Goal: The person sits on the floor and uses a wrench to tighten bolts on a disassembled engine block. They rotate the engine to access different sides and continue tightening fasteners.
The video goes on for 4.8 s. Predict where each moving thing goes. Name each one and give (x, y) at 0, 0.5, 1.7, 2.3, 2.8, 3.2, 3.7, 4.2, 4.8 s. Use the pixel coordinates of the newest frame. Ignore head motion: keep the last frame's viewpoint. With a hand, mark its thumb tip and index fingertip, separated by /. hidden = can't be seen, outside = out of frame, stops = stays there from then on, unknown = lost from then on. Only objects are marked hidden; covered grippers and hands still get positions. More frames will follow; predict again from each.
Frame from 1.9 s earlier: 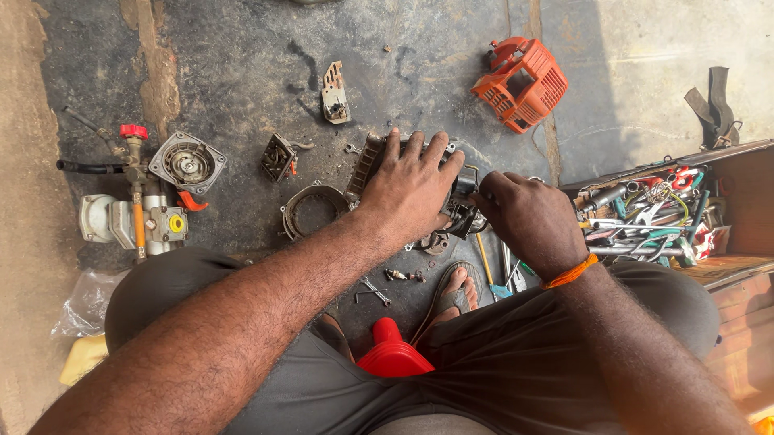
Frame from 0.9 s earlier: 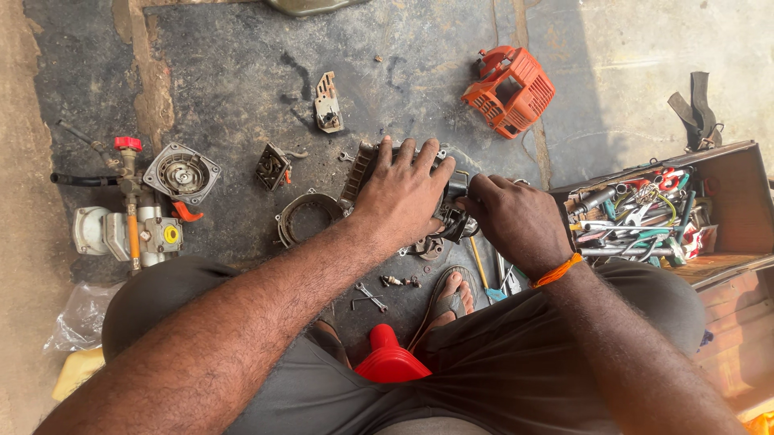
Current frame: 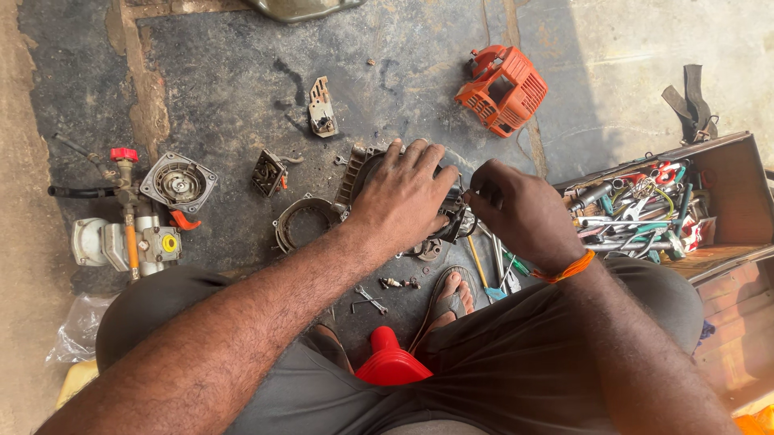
left hand: (444, 221)/(445, 171) (433, 214)/(436, 197) (437, 201)/(440, 190) (442, 222)/(442, 199) (438, 198)/(443, 190) (439, 210)/(444, 190) (450, 221)/(448, 182) (437, 206)/(443, 189) (445, 219)/(442, 186)
right hand: (470, 199)/(482, 194) (476, 188)/(473, 187) (459, 206)/(465, 199) (482, 193)/(477, 182) (465, 207)/(466, 196) (465, 205)/(470, 198) (463, 207)/(471, 200) (457, 205)/(476, 201) (452, 204)/(475, 198)

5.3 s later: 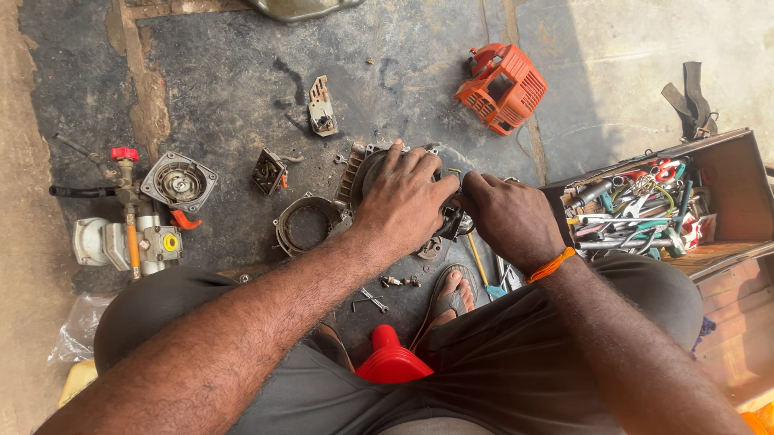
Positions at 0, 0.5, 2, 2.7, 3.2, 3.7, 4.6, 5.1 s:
small metal wrench: hidden (471, 196) hidden (452, 204) hidden hidden (494, 177) hidden
left hand: (436, 209)/(443, 188) (446, 212)/(443, 182) (432, 219)/(439, 162) (433, 217)/(440, 160) (436, 218)/(442, 160) (437, 219)/(444, 158) (437, 220)/(443, 153) (446, 214)/(449, 157)
right hand: (453, 199)/(473, 193) (459, 206)/(471, 192) (456, 205)/(471, 199) (448, 216)/(459, 200) (444, 219)/(448, 197) (442, 220)/(449, 196) (469, 185)/(488, 183) (466, 202)/(472, 191)

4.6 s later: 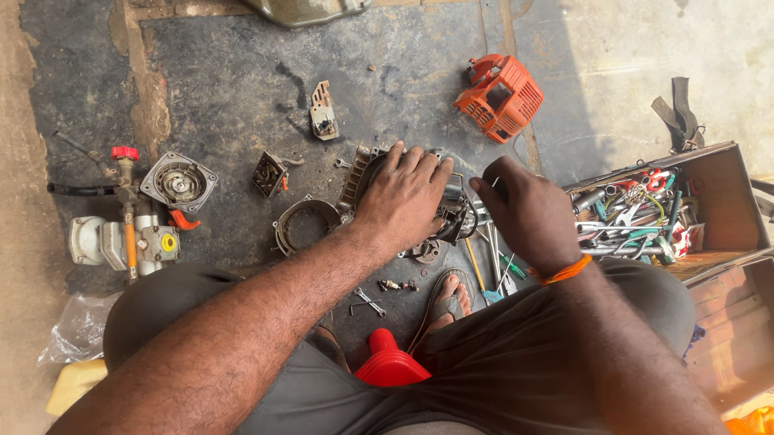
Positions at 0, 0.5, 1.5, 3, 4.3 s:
right hand: (469, 190)/(487, 188) (465, 207)/(471, 196) (461, 206)/(480, 201) (454, 198)/(473, 207) (459, 204)/(476, 201)

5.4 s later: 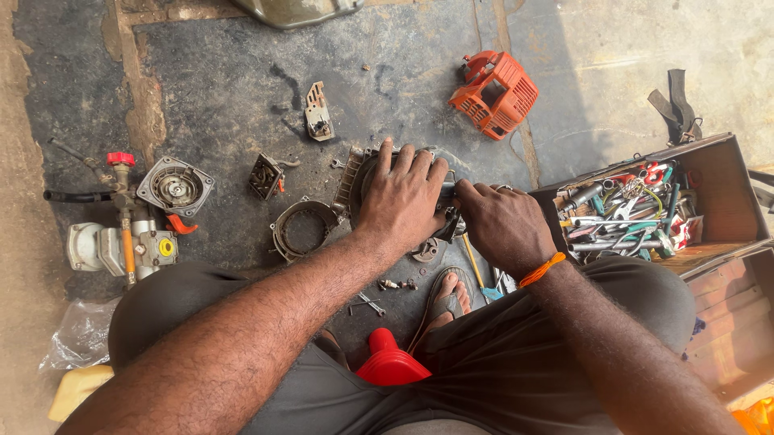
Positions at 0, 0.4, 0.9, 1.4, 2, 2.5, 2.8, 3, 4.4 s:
left hand: (437, 218)/(436, 162) (440, 215)/(437, 161) (442, 216)/(441, 159) (444, 225)/(419, 172) outside/(580, 396) outside/(586, 389) outside/(584, 379) (436, 243)/(411, 173) (436, 196)/(430, 185)
right hand: (459, 205)/(467, 200) (452, 203)/(472, 198) (456, 206)/(475, 198) (456, 203)/(471, 194) (444, 205)/(456, 187) (436, 200)/(454, 192) (457, 191)/(471, 180) (446, 208)/(457, 194) (453, 201)/(467, 190)

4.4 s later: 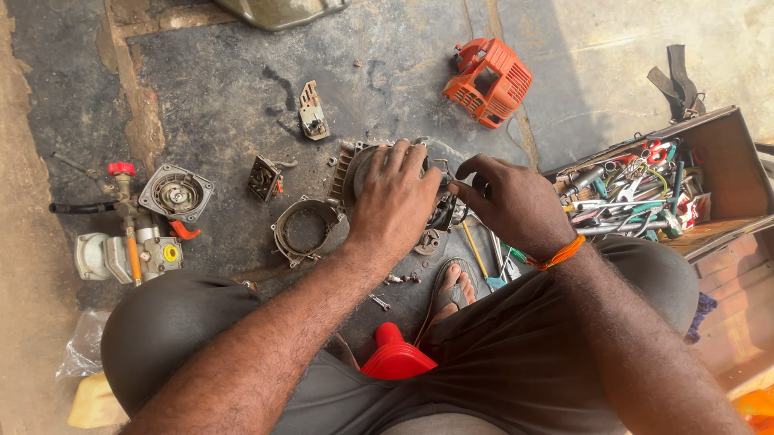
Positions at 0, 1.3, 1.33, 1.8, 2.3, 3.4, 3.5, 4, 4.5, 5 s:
left hand: (433, 187)/(427, 176) (432, 195)/(428, 182) (432, 195)/(429, 181) (431, 191)/(428, 176) (431, 190)/(430, 172) (405, 222)/(401, 145) (398, 211)/(401, 140) (411, 226)/(393, 136) (375, 232)/(393, 148) (388, 228)/(366, 139)
right hand: (450, 190)/(464, 178) (447, 201)/(459, 187) (447, 201)/(460, 188) (447, 195)/(463, 189) (448, 193)/(461, 181) (447, 193)/(465, 185) (448, 191)/(464, 184) (435, 209)/(439, 163) (424, 224)/(426, 164) (421, 228)/(419, 161)

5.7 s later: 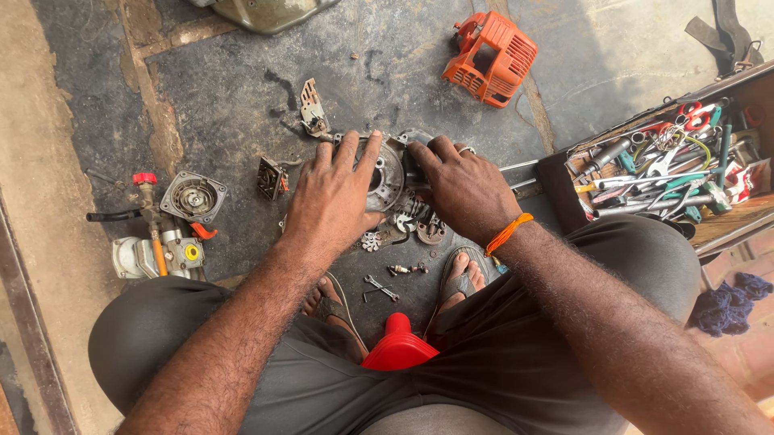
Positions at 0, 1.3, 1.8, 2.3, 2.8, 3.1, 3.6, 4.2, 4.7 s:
left hand: (379, 220)/(371, 132) (393, 220)/(367, 125) (387, 220)/(368, 130) (386, 218)/(364, 127) (389, 217)/(364, 128) (389, 219)/(363, 129) (390, 219)/(367, 130) (402, 213)/(375, 133) (405, 213)/(370, 140)
right hand: (418, 200)/(414, 144) (419, 198)/(417, 143) (419, 197)/(417, 145) (415, 200)/(418, 142) (414, 201)/(422, 143) (415, 200)/(422, 142) (414, 203)/(422, 143) (418, 198)/(433, 184) (432, 203)/(427, 184)

